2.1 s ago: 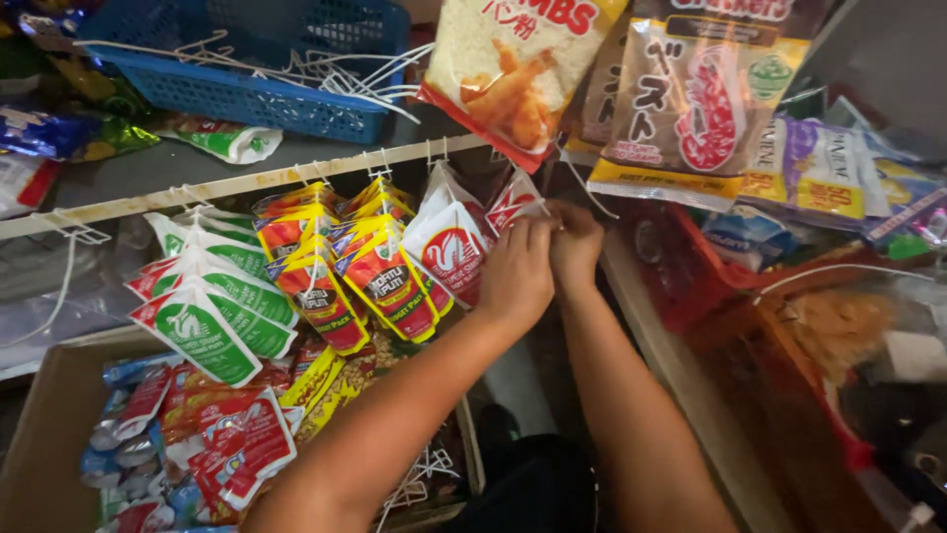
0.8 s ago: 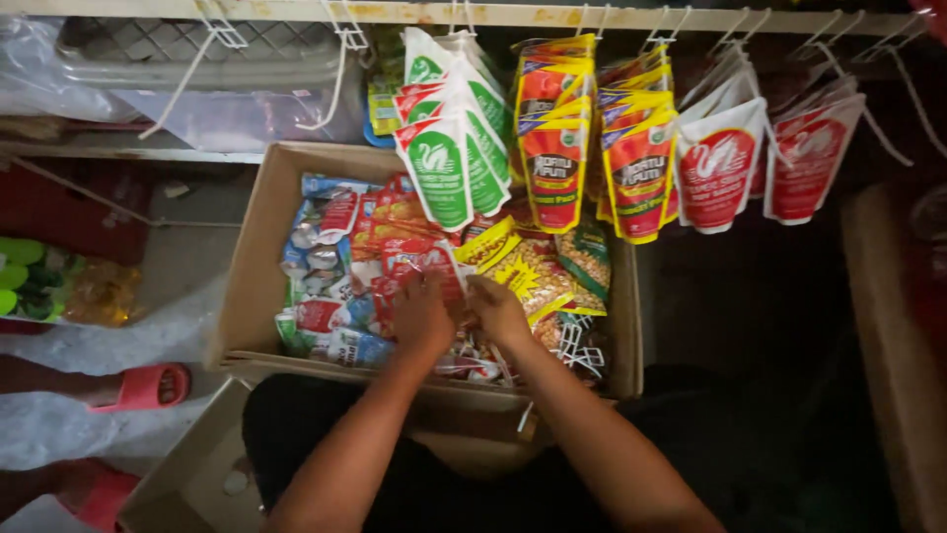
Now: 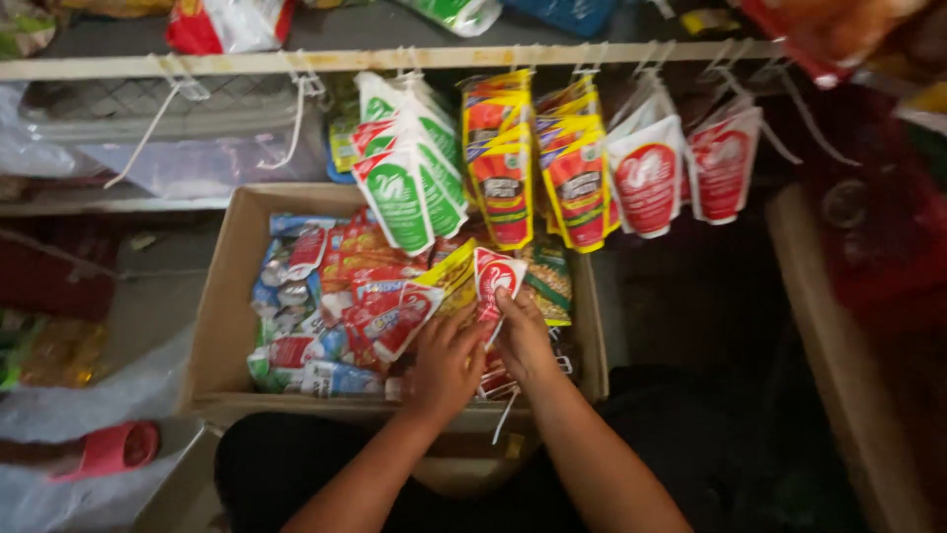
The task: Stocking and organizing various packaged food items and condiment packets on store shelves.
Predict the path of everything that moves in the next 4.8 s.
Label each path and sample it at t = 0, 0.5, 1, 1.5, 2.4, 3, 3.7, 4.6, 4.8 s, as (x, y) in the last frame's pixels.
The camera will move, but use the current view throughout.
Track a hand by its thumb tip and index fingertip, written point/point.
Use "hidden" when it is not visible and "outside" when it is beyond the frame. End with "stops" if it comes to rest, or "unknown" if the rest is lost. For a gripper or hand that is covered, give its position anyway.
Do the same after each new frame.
red soy sauce pouch: (496, 289) (618, 296) (771, 242) (765, 211) (750, 186) (732, 164) stops
red soy sauce pouch: (407, 320) (407, 320) (407, 320) (407, 320) (407, 320) (407, 320) (419, 316) (525, 294) (588, 287)
left hand: (481, 345)/(485, 319) (600, 326)/(579, 289) (803, 201)/(794, 187) (779, 162)/(770, 155) (740, 159)/(767, 127) (702, 232)/(722, 213) (422, 342)/(403, 311) (512, 328)/(491, 290) (576, 320)/(553, 283)
right hand: (501, 290)/(492, 282) (671, 264)/(648, 262) (804, 203)/(792, 197) (799, 169)/(792, 163) (767, 141)/(768, 135) (721, 214)/(716, 212) (447, 333)/(438, 325) (532, 285)/(524, 279) (629, 271)/(621, 260)

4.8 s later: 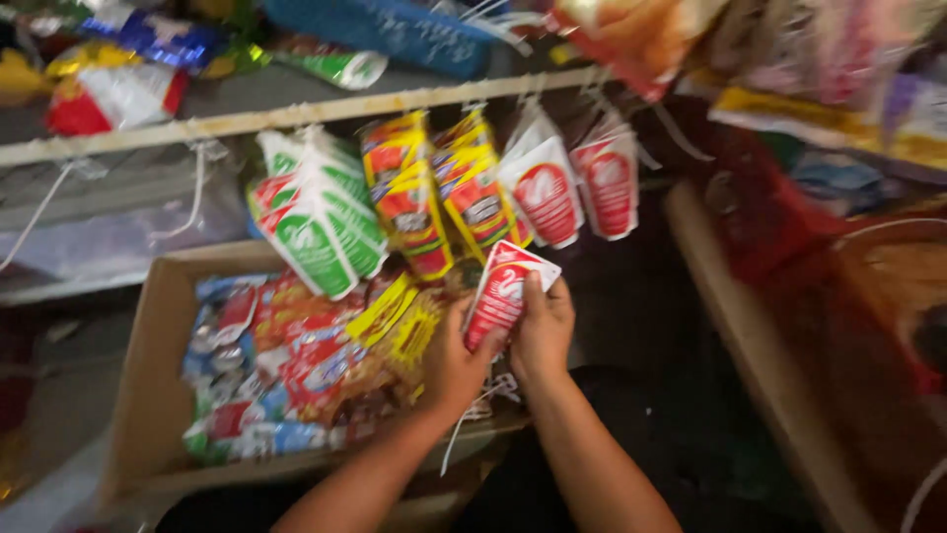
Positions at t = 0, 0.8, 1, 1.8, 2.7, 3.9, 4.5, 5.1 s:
red soy sauce pouch: (505, 296) (647, 214) (647, 207) (619, 176) (625, 181) stops
red soy sauce pouch: hidden hidden hidden hidden (404, 415) (471, 346) (577, 299) (639, 249)
left hand: (497, 328)/(472, 297) (651, 168)/(646, 166) (650, 157)/(644, 158) (617, 179)/(622, 142) (378, 408)/(373, 385) (442, 335)/(462, 333) (576, 329)/(572, 302) (656, 227)/(642, 212)
right hand: (534, 274)/(527, 266) (673, 180)/(663, 177) (665, 171)/(658, 168) (633, 155)/(637, 145) (406, 384)/(402, 378) (483, 309)/(491, 275) (622, 268)/(615, 262) (685, 210)/(674, 197)

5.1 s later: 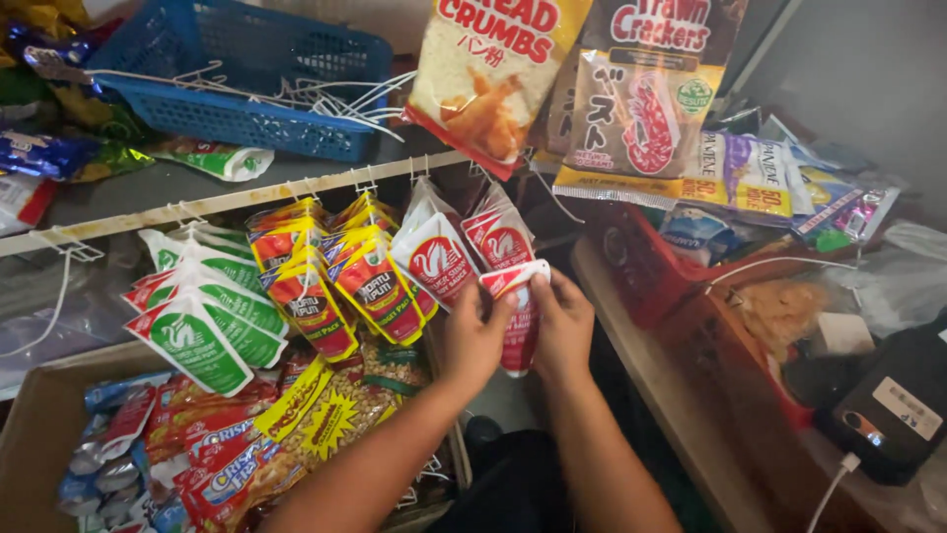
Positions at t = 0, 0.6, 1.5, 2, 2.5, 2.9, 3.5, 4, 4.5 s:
red soy sauce pouch: (515, 314) (530, 286) (533, 283) (510, 247) (517, 264) (510, 266) stops
yellow Nagaraya nut bag: (318, 415) (318, 415) (318, 415) (318, 415) (318, 415) (314, 430) (315, 428) (289, 445) (145, 493)
left hand: (513, 296)/(502, 283) (521, 236)/(524, 233) (515, 239)/(522, 228) (507, 253)/(504, 218) (462, 386)/(470, 364) (293, 462)/(291, 453) (302, 443)/(287, 432) (255, 471)/(243, 455) (67, 491)/(57, 467)
right hand: (538, 277)/(529, 266) (533, 241)/(524, 241) (537, 238)/(534, 236) (522, 214)/(530, 211) (487, 291)/(511, 280) (333, 445)/(333, 428) (322, 490)/(316, 462) (306, 446)/(330, 412) (171, 447)/(176, 437)

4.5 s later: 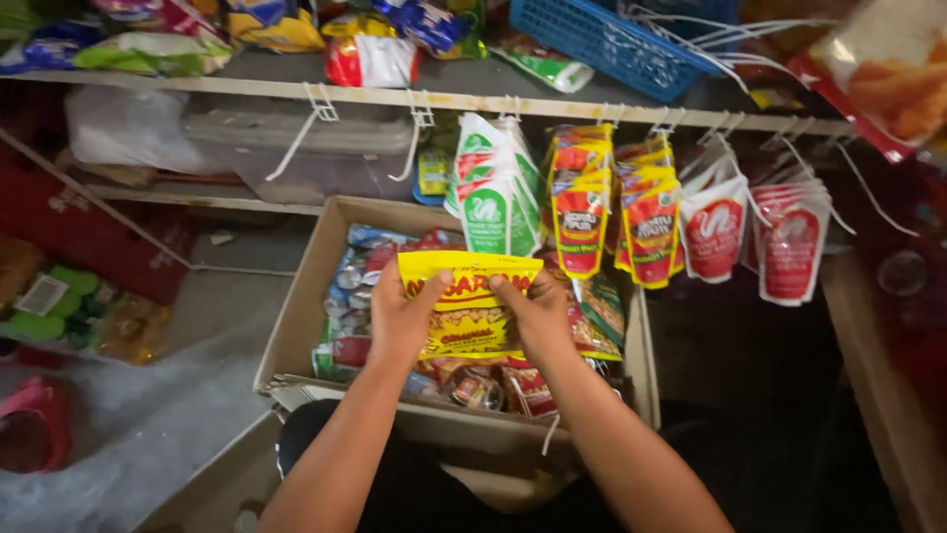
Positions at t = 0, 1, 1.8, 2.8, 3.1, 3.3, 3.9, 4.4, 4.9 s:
yellow Nagaraya nut bag: (469, 305) (372, 220) (399, 155) (398, 139) stops
red Nagaraya nut bag: (530, 388) (530, 388) (530, 388) (522, 365) (506, 364) (495, 366) (485, 319) (383, 246) (364, 224)
left hand: (451, 279)/(443, 259) (349, 181)/(346, 178) (383, 129)/(373, 130) (530, 311)/(516, 305) (501, 327)/(478, 313) (476, 323)/(463, 318) (435, 299)/(429, 279) (365, 213)/(342, 213) (348, 189)/(329, 188)
right hand: (496, 280)/(496, 274) (392, 191)/(392, 185) (395, 230)/(414, 182) (548, 340)/(550, 321) (526, 340)/(527, 326) (517, 346)/(520, 335) (521, 307)/(519, 303) (407, 218)/(406, 211) (386, 198)/(388, 189)

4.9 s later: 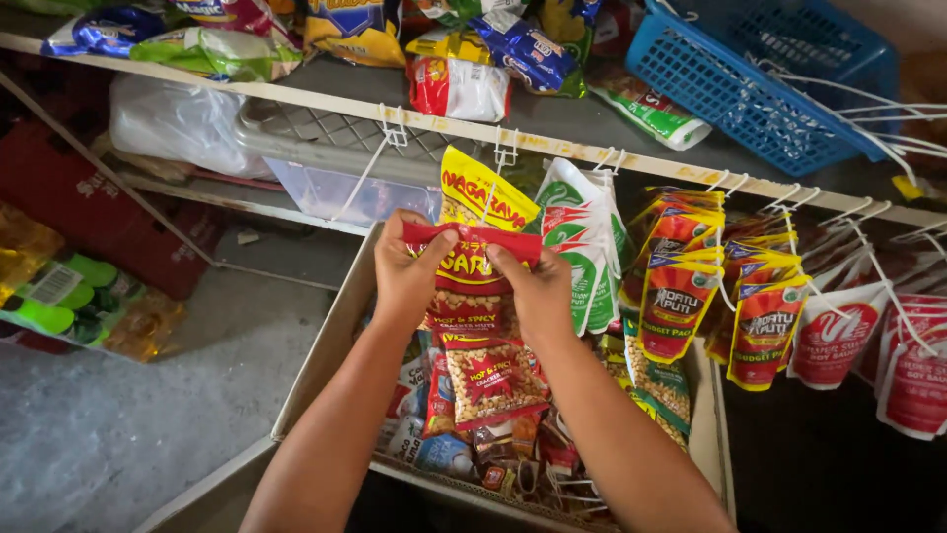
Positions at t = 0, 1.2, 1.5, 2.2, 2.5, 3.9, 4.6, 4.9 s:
red Nagaraya nut bag: (469, 280) (500, 198) (501, 203) (498, 195) stops
green Nagaraya nut bag: (661, 381) (661, 381) (661, 381) (671, 383) (654, 386) (479, 299) (470, 273) (470, 269)
left hand: (452, 233)/(430, 230) (487, 169)/(467, 165) (484, 192)/(438, 166) (658, 383)/(643, 361) (643, 369)/(632, 353) (465, 265)/(453, 254) (453, 234)/(438, 231) (451, 232)/(441, 222)
right hand: (494, 251)/(496, 240) (483, 246)/(512, 197) (490, 269)/(514, 214) (668, 417)/(670, 405) (695, 428)/(668, 422) (513, 268)/(507, 266) (495, 247)/(491, 237) (492, 244)/(492, 240)

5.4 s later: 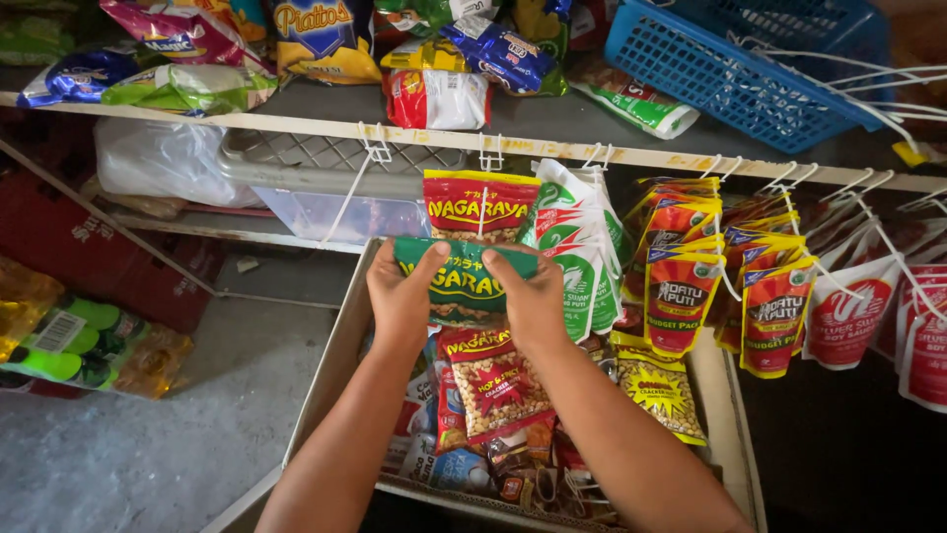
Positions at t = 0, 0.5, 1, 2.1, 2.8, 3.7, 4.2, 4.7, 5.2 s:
green Nagaraya nut bag: (466, 280) (472, 274) (485, 228) (496, 217) stops
yellow Nagaraya nut bag: (657, 389) (657, 389) (657, 389) (667, 378) (612, 454) (485, 291) (487, 295) (501, 250) (501, 268)
red Nagaraya nut bag: (494, 382) (494, 382) (494, 382) (494, 382) (494, 382) (494, 382) (494, 382) (494, 382) (509, 361)
left hand: (443, 246)/(431, 244) (455, 234)/(445, 235) (464, 208)/(437, 206) (661, 388)/(636, 382) (568, 482)/(573, 425) (458, 248)/(458, 241) (462, 245)/(462, 240) (469, 215)/(467, 213) (489, 356)/(459, 340)
right hand: (489, 256)/(486, 251) (493, 266)/(523, 232) (482, 287)/(504, 235) (688, 399)/(689, 385) (653, 416)/(645, 413) (503, 256)/(514, 243) (504, 252)/(515, 242) (504, 274)/(537, 218) (538, 375)/(553, 340)

